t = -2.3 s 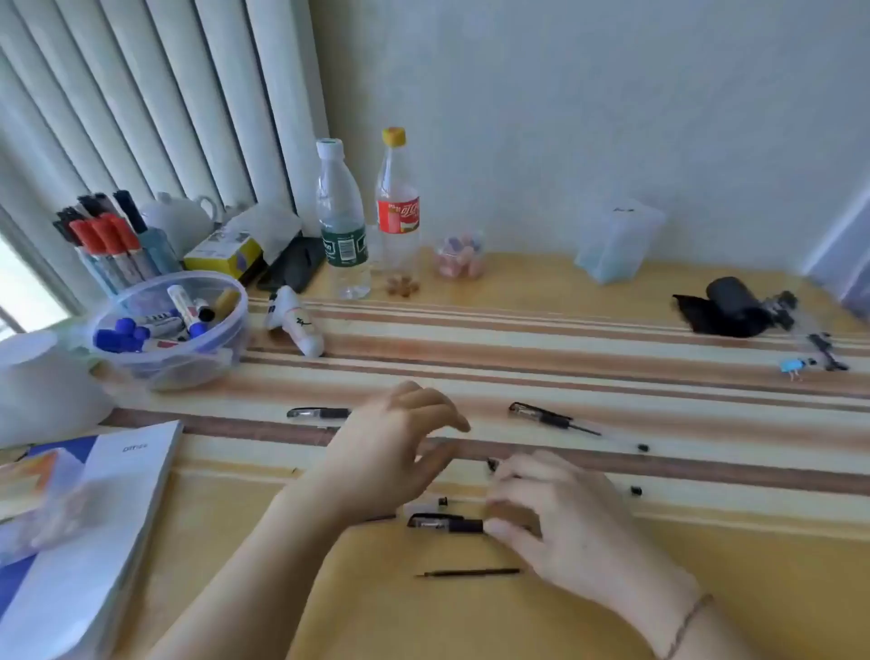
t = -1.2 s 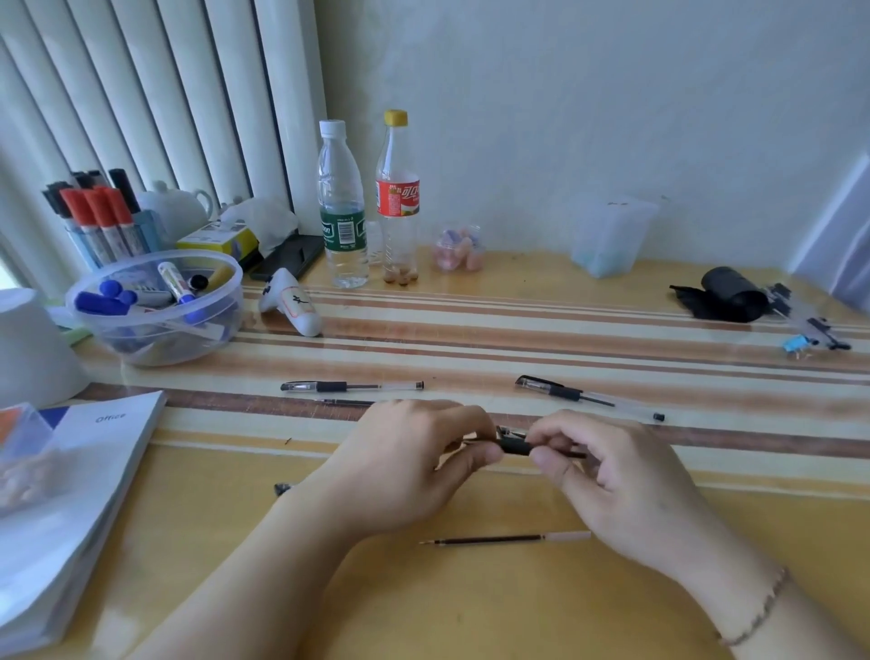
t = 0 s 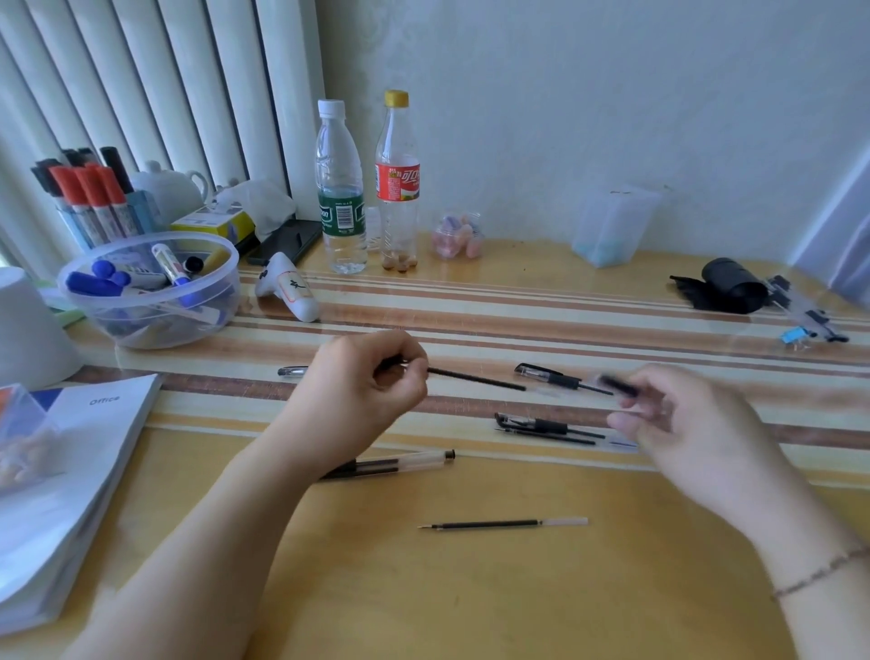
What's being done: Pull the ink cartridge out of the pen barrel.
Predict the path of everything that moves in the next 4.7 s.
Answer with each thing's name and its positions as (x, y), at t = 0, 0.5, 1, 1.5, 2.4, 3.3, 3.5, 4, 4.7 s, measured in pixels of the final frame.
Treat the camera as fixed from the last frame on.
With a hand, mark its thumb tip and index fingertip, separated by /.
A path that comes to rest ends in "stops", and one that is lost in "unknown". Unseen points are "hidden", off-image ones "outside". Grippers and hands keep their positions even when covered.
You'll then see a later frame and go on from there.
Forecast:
black gel pen with clear barrel: (636, 395) (600, 443) (574, 486) (597, 466) (613, 408) (616, 429) (614, 432) (579, 435) (571, 439)
black ink cartridge: (476, 378) (516, 456) (497, 496) (506, 496) stops
black ink cartridge: (504, 523) (504, 523) (504, 523) (518, 482) (493, 387) (480, 409) (483, 414) (517, 403) hidden
left hand: (418, 369)/(424, 387) (443, 376)/(443, 391) (453, 395)/(452, 405) (497, 479)/(502, 467) (442, 385)/(454, 388) (437, 407)/(454, 406) (440, 408)/(452, 409) (490, 388)/(493, 382) (510, 421)/(511, 402)
right hand: (604, 416)/(613, 411) (550, 463)/(557, 460) (535, 542)/(542, 515) (550, 495)/(567, 495) (579, 404)/(555, 400) (572, 419)/(552, 414) (569, 423)/(546, 426) (540, 438)/(525, 430) (534, 439)/(508, 413)

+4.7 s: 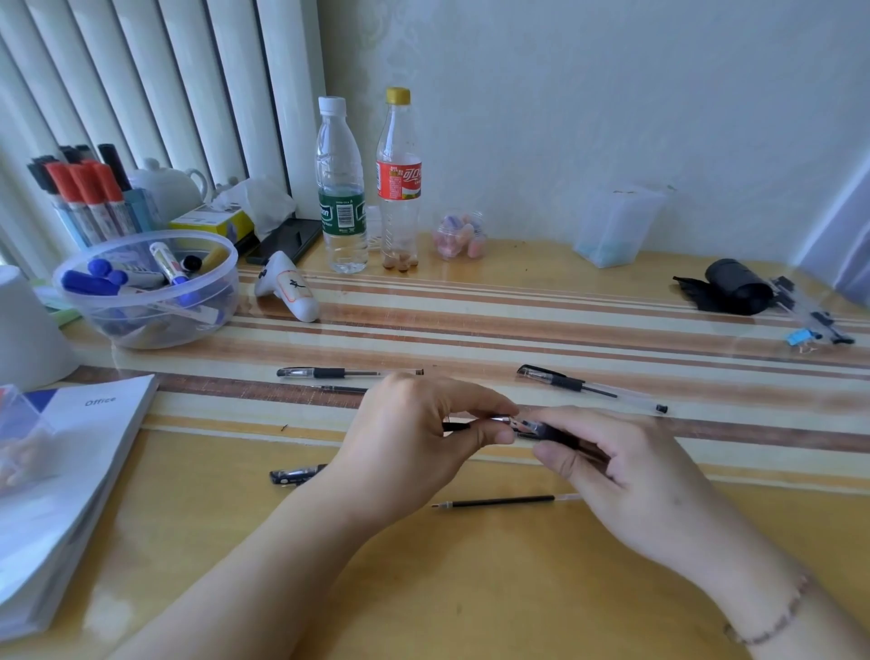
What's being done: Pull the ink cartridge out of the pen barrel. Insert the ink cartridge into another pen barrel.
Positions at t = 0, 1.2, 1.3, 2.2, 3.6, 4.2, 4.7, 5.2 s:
black gel pen with clear barrel: (576, 444) (545, 453) (556, 455) (572, 426) (510, 480) (511, 493) stops
black gel pen with clear barrel: (302, 475) (302, 475) (302, 475) (302, 475) (402, 464) (422, 451) (475, 412) (501, 433)
left hand: (514, 424)/(515, 405) (500, 442)/(516, 404) (504, 443)/(516, 412) (464, 405)/(491, 386) (405, 478)/(408, 448) (415, 450)/(423, 447) (459, 408)/(457, 416) (490, 431)/(480, 427)
right hand: (539, 444)/(512, 416) (529, 459)/(535, 463) (523, 474)/(529, 454) (562, 439)/(545, 421) (516, 484)/(491, 476) (507, 475)/(491, 454) (531, 418)/(517, 410) (532, 430)/(506, 427)

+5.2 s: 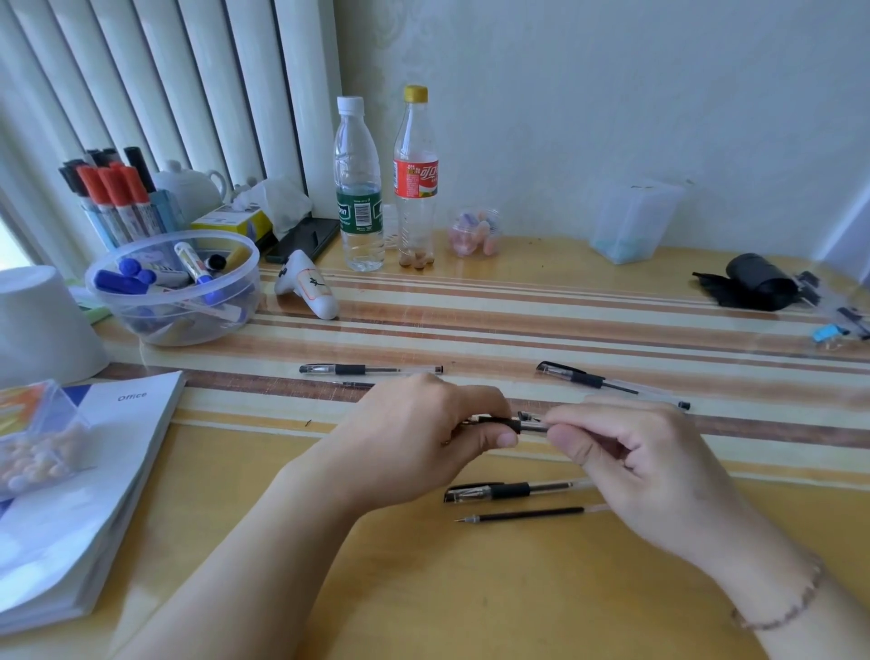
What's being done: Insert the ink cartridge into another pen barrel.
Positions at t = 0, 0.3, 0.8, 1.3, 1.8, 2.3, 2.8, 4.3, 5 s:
black gel pen with clear barrel: (530, 427) (549, 418) (546, 415) (574, 412) (635, 418) (612, 403) (604, 400) (572, 421) (560, 439)
black ink cartridge: hidden hidden hidden (496, 389) (521, 391) (524, 398) (522, 381) (454, 483) (454, 483)
black ink cartridge: (465, 447) (465, 447) (465, 447) (465, 447) (465, 447) (432, 450) (428, 439) (475, 404) (499, 431)
left hand: (515, 425)/(503, 422) (502, 397)/(466, 426) (497, 370)/(457, 420) (467, 368)/(458, 402) (475, 365)/(468, 392) (444, 450)/(438, 442) (415, 415)/(426, 422) (443, 394)/(472, 400) (488, 418)/(500, 423)
right hand: (558, 425)/(530, 422) (581, 411)/(556, 423) (569, 425)/(540, 420) (575, 408)/(563, 417) (580, 407)/(575, 434) (575, 407)/(575, 416) (569, 399)/(569, 403) (542, 423)/(528, 406) (526, 441)/(510, 428)

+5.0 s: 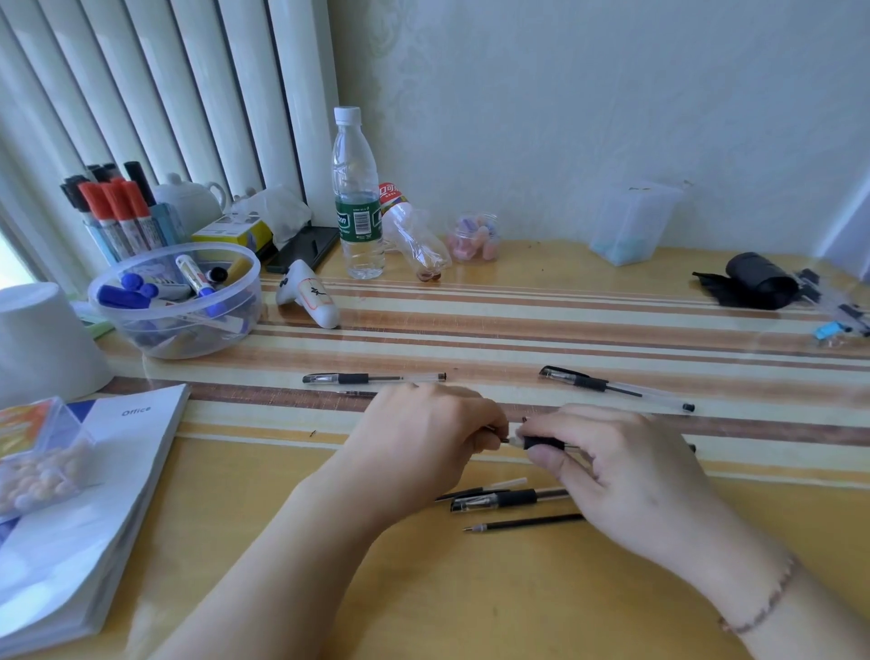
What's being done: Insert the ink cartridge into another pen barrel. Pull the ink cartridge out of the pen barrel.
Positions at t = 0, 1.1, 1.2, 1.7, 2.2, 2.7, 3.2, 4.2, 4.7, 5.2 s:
black gel pen with clear barrel: (565, 446) (583, 428) (565, 432) (571, 438) (560, 443) (583, 421) (569, 431) (454, 462) (414, 473) (378, 464)
black gel pen with clear barrel: (576, 433) (576, 433) (576, 433) (576, 433) (576, 433) (576, 433) (576, 433) (576, 433) (613, 437) (611, 436)
left hand: (493, 425)/(505, 430) (539, 421)/(526, 410) (540, 429)/(528, 418) (526, 424)/(515, 415) (522, 426)/(515, 430) (466, 414)/(504, 385) (508, 429)/(532, 410) (436, 513)/(426, 452) (391, 465)/(401, 446) (386, 469)/(390, 455)
right hand: (531, 448)/(515, 435) (539, 427)/(528, 410) (539, 426)/(520, 411) (539, 448)/(550, 433) (554, 443)/(563, 465) (568, 433)/(573, 424) (559, 439)/(556, 430) (625, 381)/(619, 372) (589, 435)/(588, 417) (588, 428)/(587, 417)

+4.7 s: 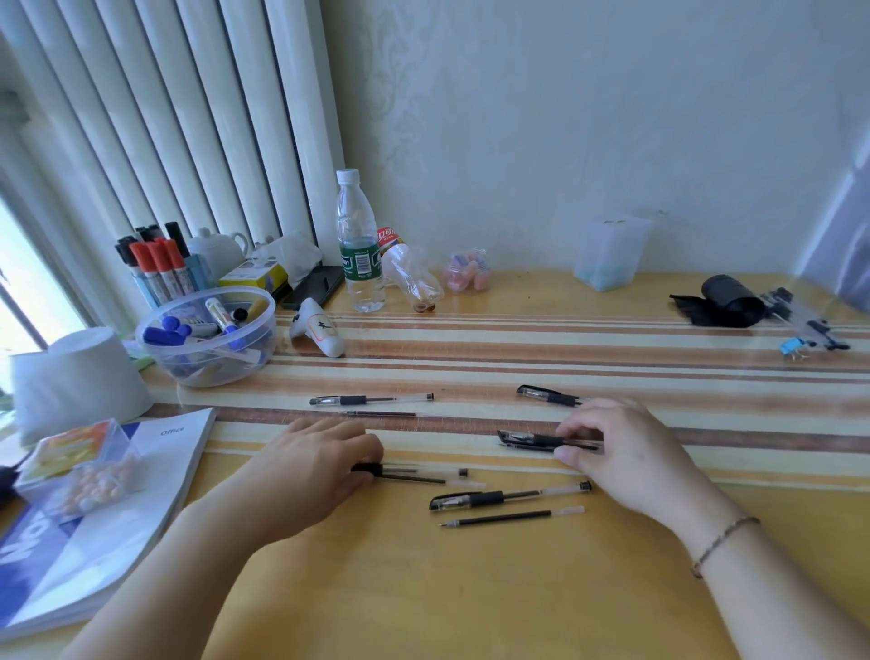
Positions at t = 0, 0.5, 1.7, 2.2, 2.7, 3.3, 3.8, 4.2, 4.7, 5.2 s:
black gel pen with clear barrel: (389, 471) (360, 463) (318, 468) stops
black gel pen with clear barrel: (568, 444) (566, 443) (532, 418) (530, 419) (531, 414) (540, 419) (586, 406) (587, 418) (605, 423) (599, 435)
black ink cartridge: hidden hidden hidden hidden hidden hidden (504, 406) (521, 419) (552, 445) (552, 451)
left hand: (380, 471)/(389, 455) (375, 474)/(380, 464) (528, 421)/(515, 431) (505, 412)/(490, 431) (495, 393)/(476, 432) (474, 389)/(478, 417) (467, 388)/(460, 413) (484, 396)/(480, 418) (478, 405)/(470, 414) (484, 415)/(476, 421)
right hand: (553, 444)/(554, 429) (551, 438)/(552, 429) (537, 424)/(532, 437) (540, 425)/(523, 423) (534, 430)/(543, 430) (530, 441)/(540, 431) (580, 423)/(591, 421) (545, 434)/(542, 429) (574, 452)/(585, 445) (582, 456)/(589, 459)

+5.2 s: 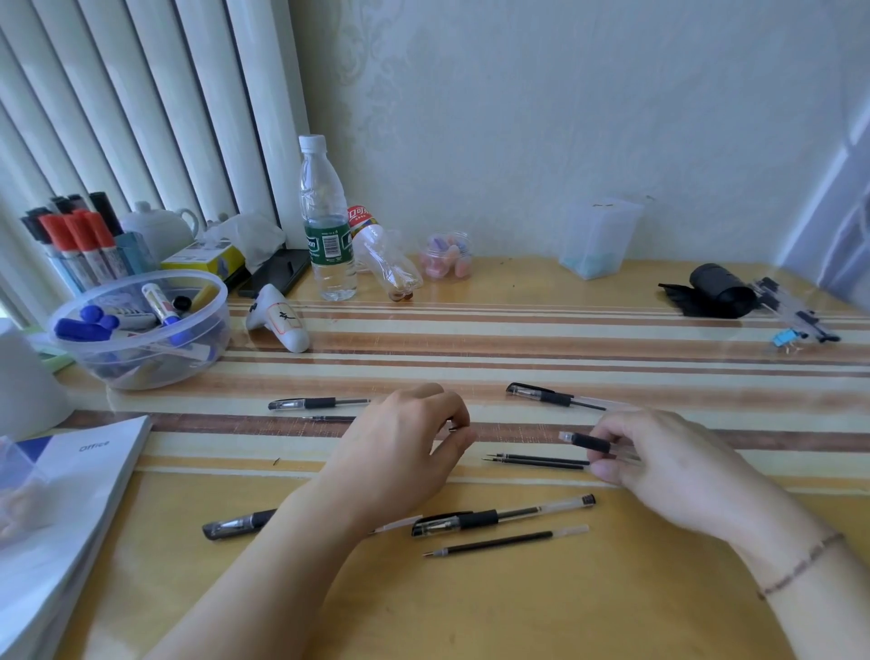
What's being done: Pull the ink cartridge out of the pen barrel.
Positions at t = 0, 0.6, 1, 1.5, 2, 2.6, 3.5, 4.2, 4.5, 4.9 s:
black gel pen with clear barrel: (613, 448) (615, 438) (611, 434) (616, 388) (631, 405) (631, 412) (628, 416) (552, 444) (550, 454) (541, 456)
black ink cartridge: (549, 459) (550, 449) (546, 439) (547, 409) (545, 401) (514, 398) stops
black ink cartridge: (549, 465) (550, 468) (546, 449) (501, 407) (504, 404) (503, 410) (500, 418) hidden hidden hidden
left hand: (475, 422)/(464, 428) (486, 430)/(481, 432) (493, 431)/(487, 431) (459, 412)/(458, 419) (458, 407)/(460, 416) (459, 410)/(463, 418) (458, 417)/(462, 423) (517, 454)/(510, 426) (508, 458)/(504, 429) (513, 454)/(509, 441)
right hand: (583, 464)/(591, 468) (587, 442)/(591, 446) (579, 439)/(581, 443) (615, 383)/(592, 392) (597, 403)/(567, 386) (596, 414)/(570, 411) (592, 419)/(567, 420) (543, 456)/(524, 447) (536, 459)/(547, 471) (533, 457)/(540, 468)

